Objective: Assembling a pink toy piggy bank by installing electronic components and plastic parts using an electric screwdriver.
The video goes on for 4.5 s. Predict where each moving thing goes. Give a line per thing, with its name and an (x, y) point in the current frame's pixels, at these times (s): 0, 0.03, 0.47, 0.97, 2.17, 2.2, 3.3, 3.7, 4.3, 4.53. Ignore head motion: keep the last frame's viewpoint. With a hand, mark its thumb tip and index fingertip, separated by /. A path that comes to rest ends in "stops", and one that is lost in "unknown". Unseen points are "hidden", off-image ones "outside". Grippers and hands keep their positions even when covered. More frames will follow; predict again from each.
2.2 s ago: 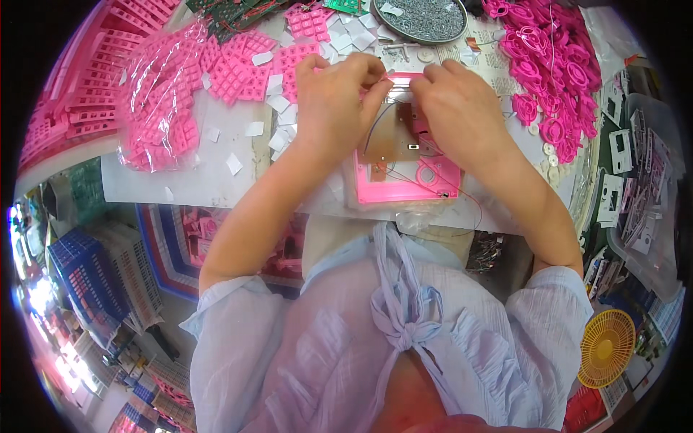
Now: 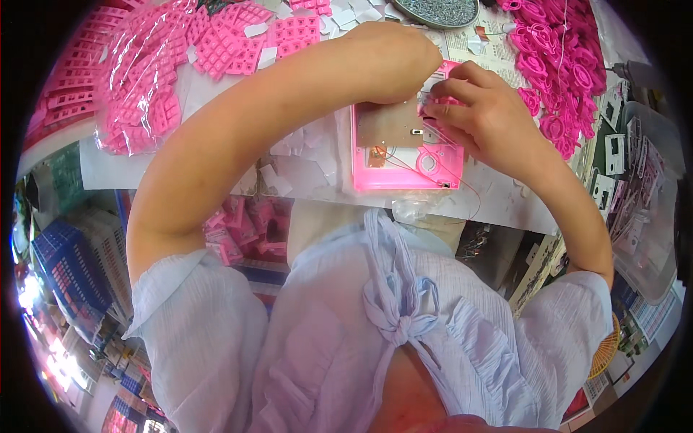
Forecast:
black plastic roller mechanism: hidden hidden hidden hidden hidden hidden hidden hidden (490, 15) (422, 117)
magenta plastic knob: hidden hidden hidden hidden hidden hidden (462, 108) (510, 62) (511, 45) (511, 38)
small black wired switch: hidden hidden hidden hidden (401, 93) (405, 92) (391, 87) (384, 79) (373, 66) (389, 72)
left hand: (398, 77)/(403, 73) (402, 78)/(403, 74) (408, 78)/(404, 68) (389, 49)/(375, 40) (387, 99)/(396, 93) (388, 100)/(398, 93) (378, 92)/(382, 88) (383, 93)/(387, 89) (356, 77)/(362, 69) (374, 81)/(378, 71)
right hand: (444, 121)/(430, 108) (443, 120)/(431, 106) (437, 127)/(430, 106) (430, 63)/(426, 55) (424, 124)/(416, 89) (422, 124)/(414, 88) (449, 130)/(469, 86) (493, 70)/(518, 48) (514, 29)/(515, 19) (458, 103)/(439, 83)

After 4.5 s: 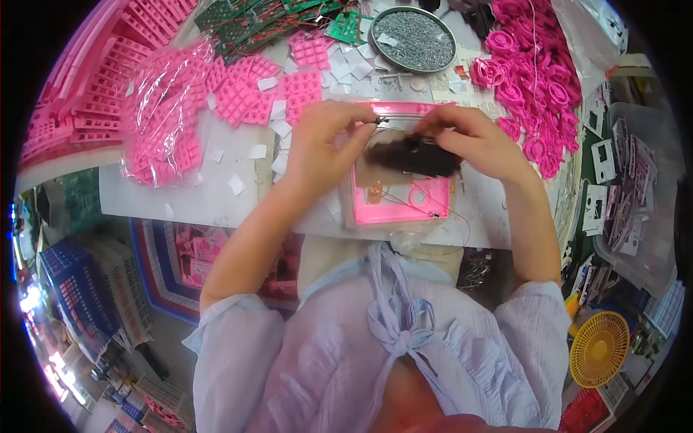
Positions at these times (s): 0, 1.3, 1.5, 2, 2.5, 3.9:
black plastic roller mechanism: (414, 156) (385, 161) (383, 160) (395, 154) stops
gray electric screwdriver: (610, 88) (610, 88) (610, 88) (593, 98) (577, 107) (532, 158)
left hand: (368, 129)/(370, 120) (384, 141)/(379, 134) (386, 143)/(377, 136) (425, 42)/(413, 41) (428, 96)/(421, 88) (384, 173)/(384, 141)
right hand: (441, 140)/(425, 124) (417, 174)/(399, 145) (416, 178)/(401, 146) outside (569, 96)/(541, 33) (403, 150)/(411, 120)

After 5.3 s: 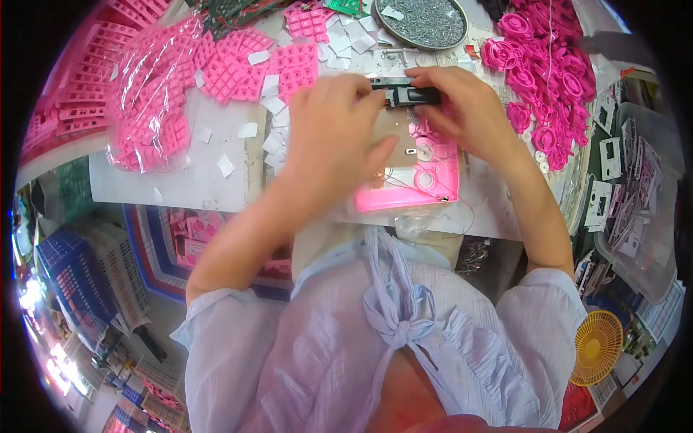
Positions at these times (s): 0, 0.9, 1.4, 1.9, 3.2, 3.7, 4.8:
pink toy panel with circuit board: (407, 148) (407, 148) (407, 148) (407, 148) (204, 273) hidden hidden
black plastic roller mechanism: (398, 93) (419, 93) (419, 93) (419, 93) (182, 247) hidden hidden
gray electric screwdriver: (623, 48) (556, 8) (616, 147) (608, 153) hidden hidden hidden
magenta plastic knob: (498, 53) (498, 53) (498, 53) (498, 53) (493, 50) (413, 160) (422, 155)
left hand: (387, 135)/(383, 97) (443, 20)/(422, 13) (417, 127)/(417, 121) (422, 134)/(422, 125) (178, 270)/(167, 236) (397, 177)/(414, 148) unknown
right hand: (426, 111)/(420, 82) outside (592, 154)/(593, 71) (565, 147)/(558, 88) (500, 59)/(504, 48) (434, 171)/(438, 161) (480, 138)/(478, 129)

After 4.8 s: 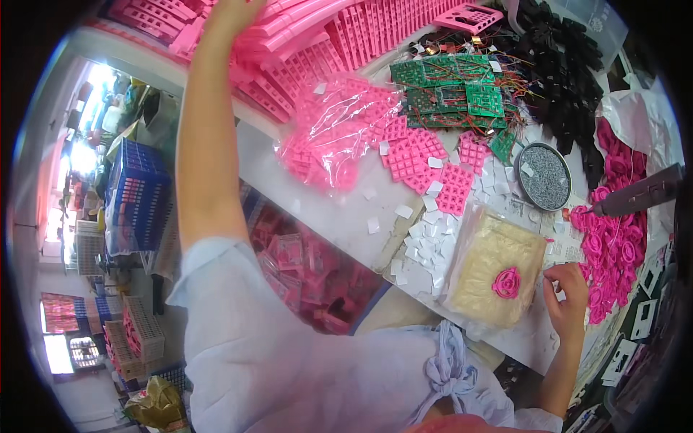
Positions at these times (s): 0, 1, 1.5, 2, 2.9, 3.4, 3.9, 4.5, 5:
pink toy panel with cutouts: hidden (533, 252) (474, 233) (505, 241) (521, 247) (516, 242) (510, 243) (508, 240) (498, 236)
Hello Kitty printed faceplate: hidden hidden (647, 321) (645, 323) (504, 243) (500, 253) (495, 254) (497, 255) (493, 244)
left hand: outside (462, 251)/(472, 196) (456, 217)/(450, 156) (477, 247)/(485, 228) (491, 257)/(478, 180) (480, 273)/(465, 190) (479, 277)/(457, 197) (488, 274)/(469, 195) (463, 184)/(473, 192)
right hand: (548, 284)/(549, 276) (550, 282)/(540, 254) (640, 327)/(648, 317) (659, 330)/(663, 318) (520, 270)/(532, 228) (541, 279)/(542, 224) (509, 284)/(535, 227) (513, 276)/(526, 221) (506, 299)/(512, 252)

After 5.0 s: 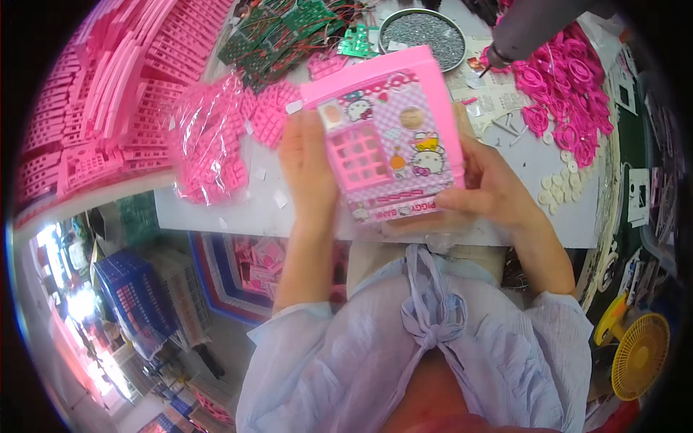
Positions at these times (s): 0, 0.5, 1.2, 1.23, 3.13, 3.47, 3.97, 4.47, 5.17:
pink toy panel with cutouts: (384, 135) (379, 112) (394, 118) (392, 120) (433, 161) (422, 154) (419, 162) stops
Hello Kitty printed faceplate: (384, 146) (379, 125) (392, 128) (392, 130) hidden hidden hidden hidden hidden
small white plastic disc: hidden hidden hidden hidden hidden (479, 200) (461, 188) (454, 181) (445, 173)
left hand: (307, 113)/(329, 110) (291, 126)/(316, 130) (300, 77)/(328, 85) (301, 75)/(328, 85) (425, 204)/(441, 179) (465, 206)/(469, 207) (433, 207)/(436, 190) (425, 204)/(429, 183) (426, 45)/(419, 43)
right hand: (440, 196)/(420, 140) (446, 183)/(441, 131) (455, 186)/(456, 136) (453, 188)/(453, 139) (541, 197)/(541, 181) (484, 203)/(476, 176) (463, 189)/(464, 178) (453, 167)/(452, 153) (499, 150)/(513, 132)

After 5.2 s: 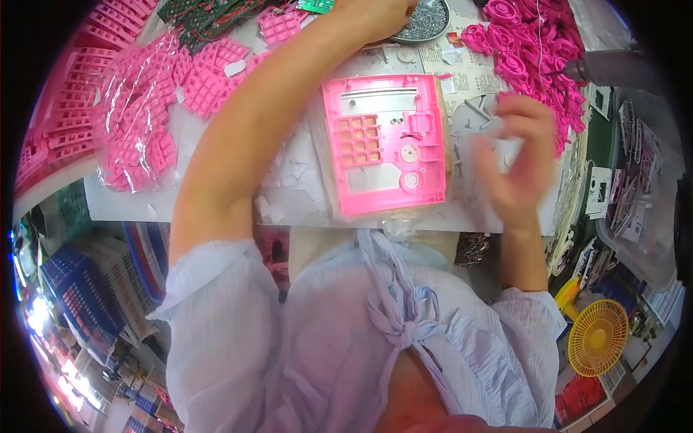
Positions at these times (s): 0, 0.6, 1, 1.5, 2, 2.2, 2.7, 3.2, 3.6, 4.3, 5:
gray electric screwdriver: (617, 69) (589, 73) (607, 200) (569, 165) (538, 99) (601, 111) (620, 85) stops
pink button keypad: (282, 93) (282, 93) (282, 93) (282, 93) (282, 93) (284, 99) (290, 121) (383, 166) (364, 138) stops
left hand: (408, 11)/(400, 9) (417, 96)/(417, 83) (412, 173)/(422, 163) (396, 179)/(404, 162) (395, 175)/(402, 166) (316, 90)/(316, 67) (280, 133)/(271, 130) (319, 198)/(312, 158) (289, 177)/(283, 147) outside (342, 26)/(345, 2)
right hand: (483, 138)/(505, 123) (594, 84)/outside (564, 221)/(580, 127) (456, 152)/(467, 117) (446, 139)/(445, 91) (561, 116)/(547, 45) (542, 104)/(626, 102) (377, 174)/(373, 158) (360, 131)/(354, 105) (369, 223)/(353, 137) outside

